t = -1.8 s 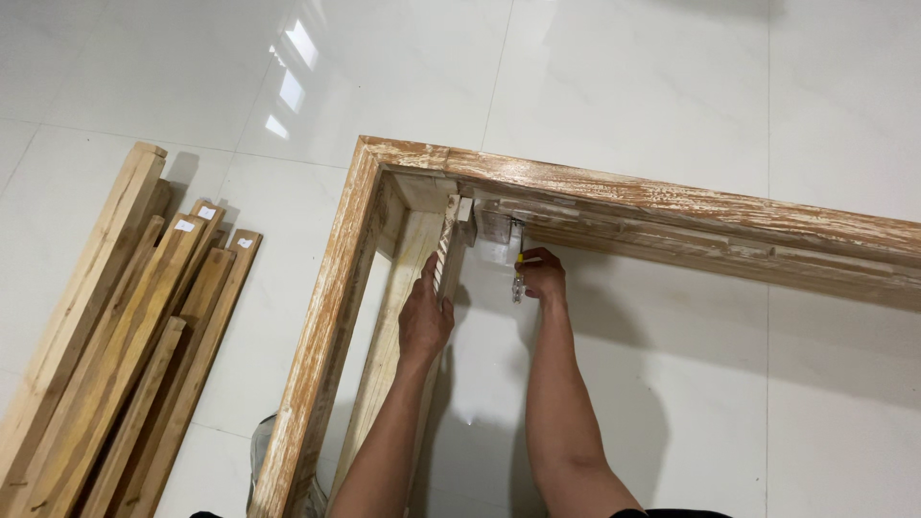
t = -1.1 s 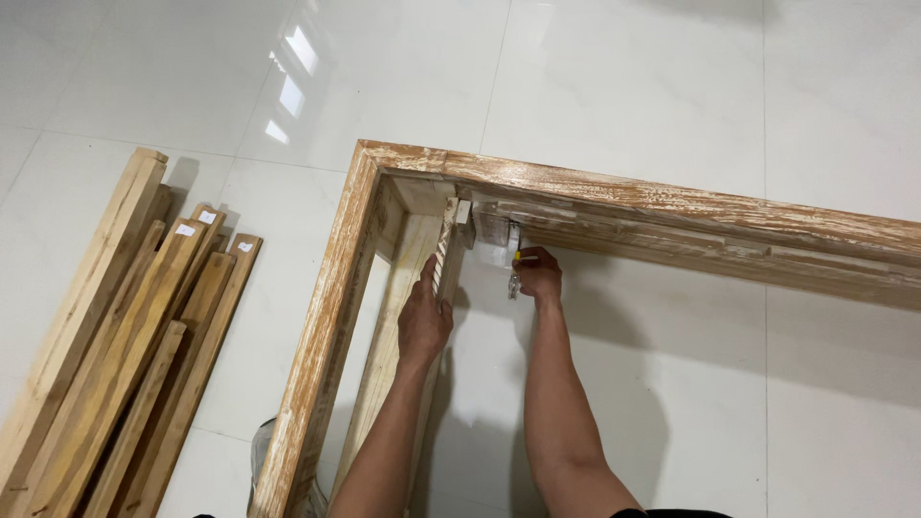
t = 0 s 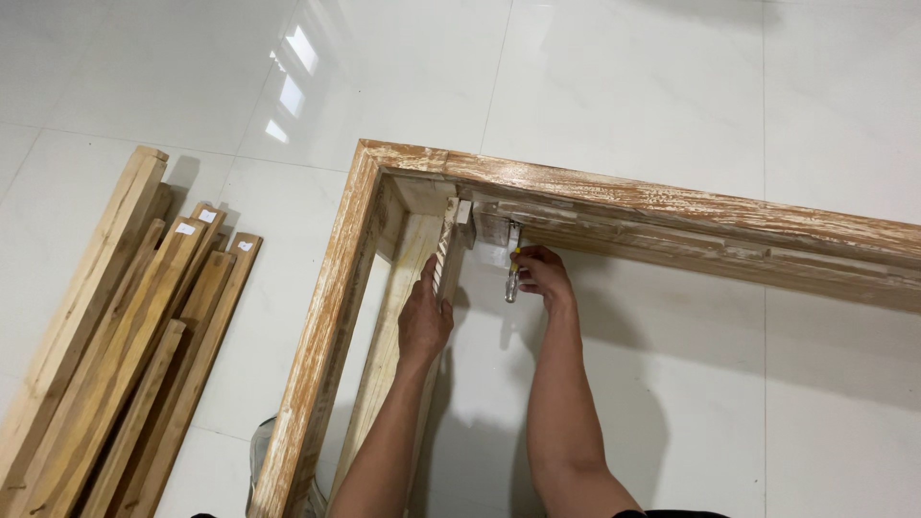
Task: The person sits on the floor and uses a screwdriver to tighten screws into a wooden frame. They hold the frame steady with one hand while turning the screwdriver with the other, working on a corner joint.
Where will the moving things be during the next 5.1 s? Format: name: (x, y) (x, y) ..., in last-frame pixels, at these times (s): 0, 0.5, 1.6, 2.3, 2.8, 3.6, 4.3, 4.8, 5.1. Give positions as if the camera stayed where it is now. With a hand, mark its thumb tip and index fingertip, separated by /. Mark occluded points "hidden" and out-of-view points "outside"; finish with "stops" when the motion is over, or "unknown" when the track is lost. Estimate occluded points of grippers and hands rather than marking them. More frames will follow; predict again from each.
metal screwdriver tool with yellow band: (514, 260) (516, 241) (504, 269) (516, 267) (516, 264) (514, 262) (515, 239) (527, 229) (502, 260)
right hand: (510, 258)/(519, 255) (524, 235)/(521, 238) (498, 268)/(505, 261) (513, 271)/(520, 260) (512, 265)/(519, 254) (510, 257)/(518, 250) (523, 232)/(519, 232) (529, 225)/(518, 225) (504, 255)/(503, 251)

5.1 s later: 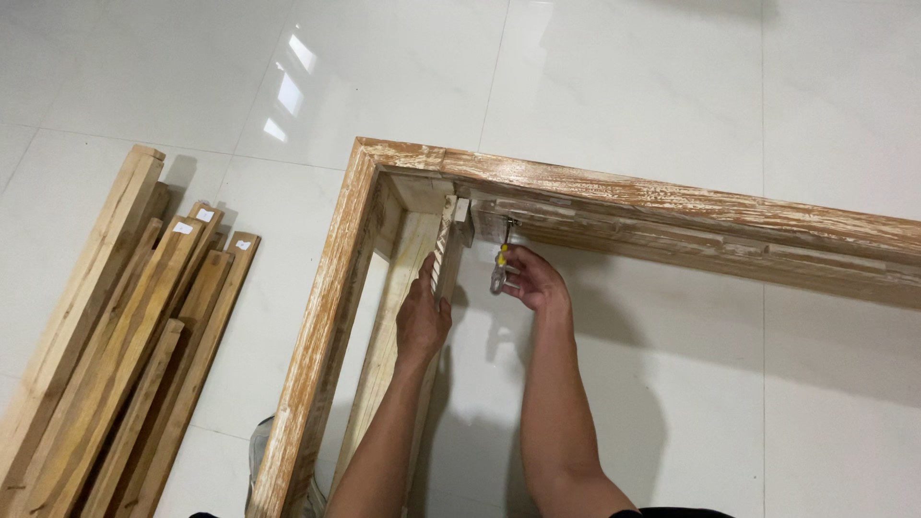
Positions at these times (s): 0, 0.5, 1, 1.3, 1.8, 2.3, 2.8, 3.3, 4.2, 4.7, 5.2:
metal screwdriver tool with yellow band: (501, 258) (513, 264) (515, 263) (516, 262) (515, 259) (511, 259) (510, 253) (521, 221) (515, 263) stops
right hand: (503, 253)/(502, 248) (510, 270)/(519, 256) (511, 270)/(519, 255) (510, 268)/(520, 255) (513, 264)/(518, 250) (508, 260)/(517, 250) (511, 246)/(514, 241) (528, 218)/(523, 218) (513, 266)/(521, 253) (512, 267)/(520, 254) (515, 259)/(521, 246)

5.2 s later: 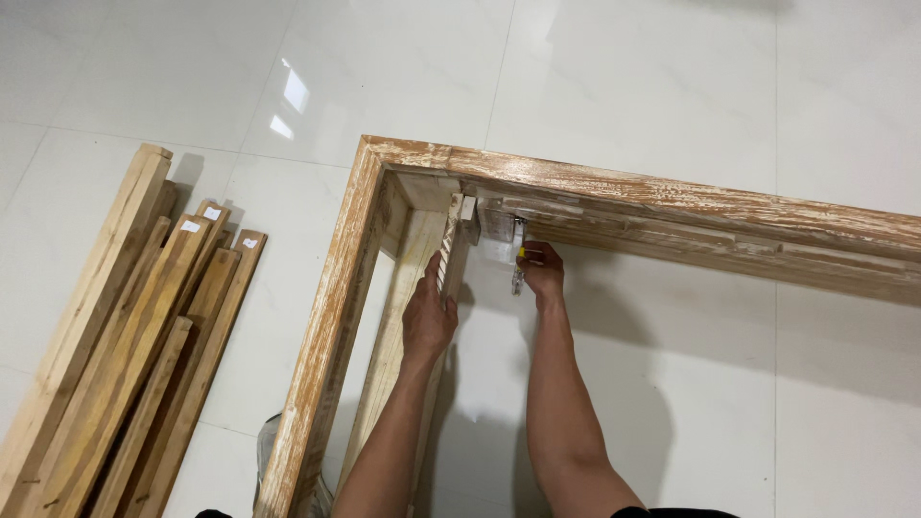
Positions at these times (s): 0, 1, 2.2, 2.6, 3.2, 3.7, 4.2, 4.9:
metal screwdriver tool with yellow band: (520, 256) (516, 250) (514, 267) (522, 264) (518, 258) (518, 258) (516, 260) (523, 218)
right hand: (520, 258)/(526, 245) (514, 239)/(518, 234) (511, 271)/(515, 259) (520, 269)/(525, 254) (520, 260)/(523, 245) (519, 258)/(524, 241) (517, 257)/(523, 242) (532, 217)/(527, 214)

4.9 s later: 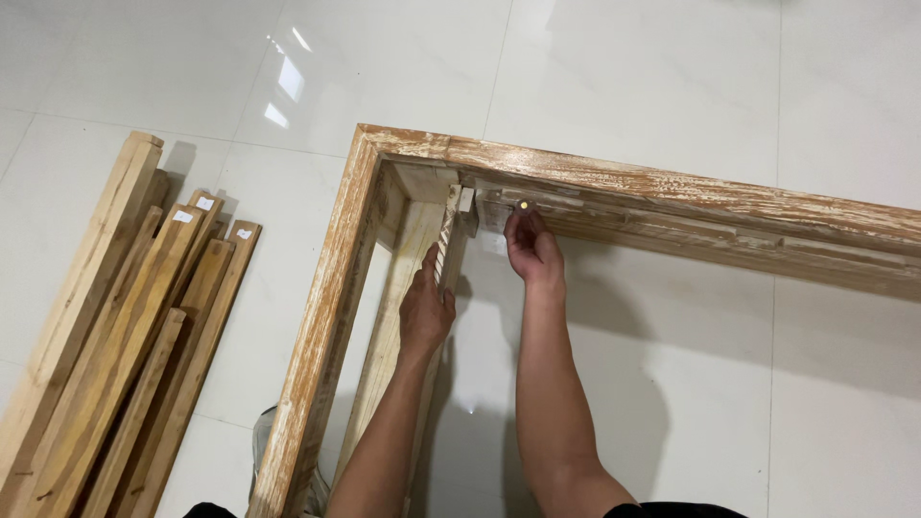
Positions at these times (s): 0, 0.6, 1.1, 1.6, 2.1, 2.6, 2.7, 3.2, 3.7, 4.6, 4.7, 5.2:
metal screwdriver tool with yellow band: (522, 210) (508, 262) (515, 254) (516, 251) (515, 252) (516, 245) (516, 243) (525, 211) (522, 209) (522, 251) stops
right hand: (531, 209)/(527, 206) (503, 258)/(511, 246) (510, 255)/(520, 243) (515, 248)/(520, 237) (514, 247)/(522, 234) (515, 237)/(525, 225) (515, 232)/(523, 224) (539, 211)/(533, 209) (528, 205)/(526, 206) (520, 256)/(525, 240) (520, 253)/(527, 239) (511, 254)/(520, 240)

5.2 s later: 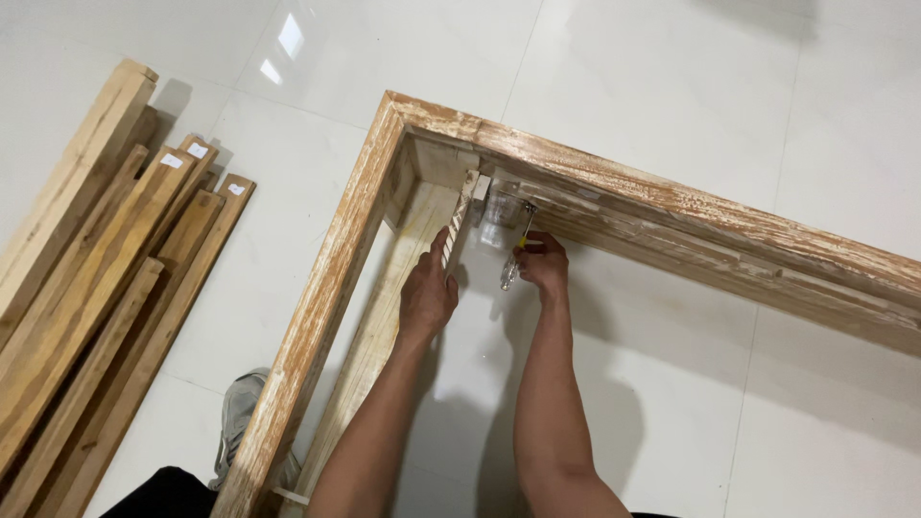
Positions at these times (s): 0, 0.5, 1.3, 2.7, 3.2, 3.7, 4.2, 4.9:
metal screwdriver tool with yellow band: (520, 246) (520, 247) (527, 228) (524, 254) (520, 251) stops
right hand: (514, 251)/(524, 238) (515, 248)/(526, 236) (538, 223)/(535, 223) (515, 259)/(523, 245) stops

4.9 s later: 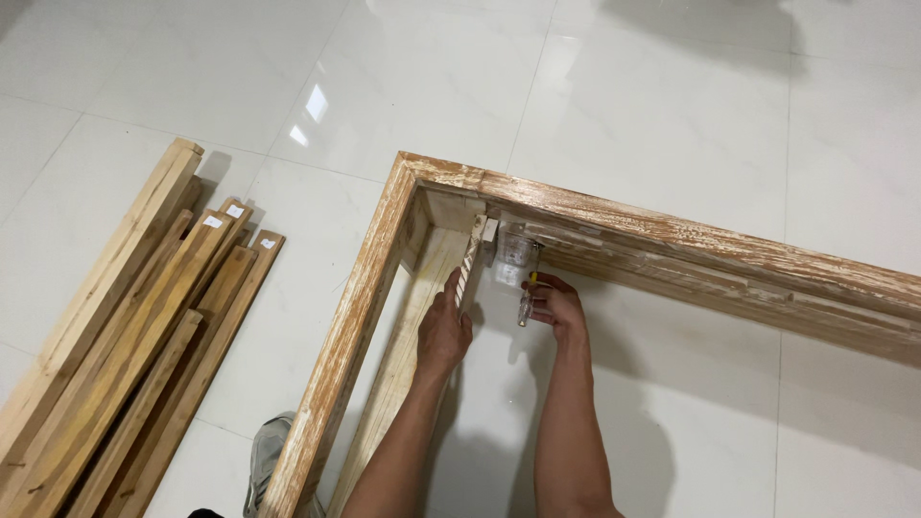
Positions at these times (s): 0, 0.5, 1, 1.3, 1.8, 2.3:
metal screwdriver tool with yellow band: (531, 283) (543, 249) (537, 255) (520, 285) (531, 286) (531, 281)
right hand: (530, 289)/(533, 277) (548, 241)/(542, 242) (544, 250)/(539, 257) (516, 289)/(521, 278) (525, 292)/(531, 280) (534, 284)/(534, 273)

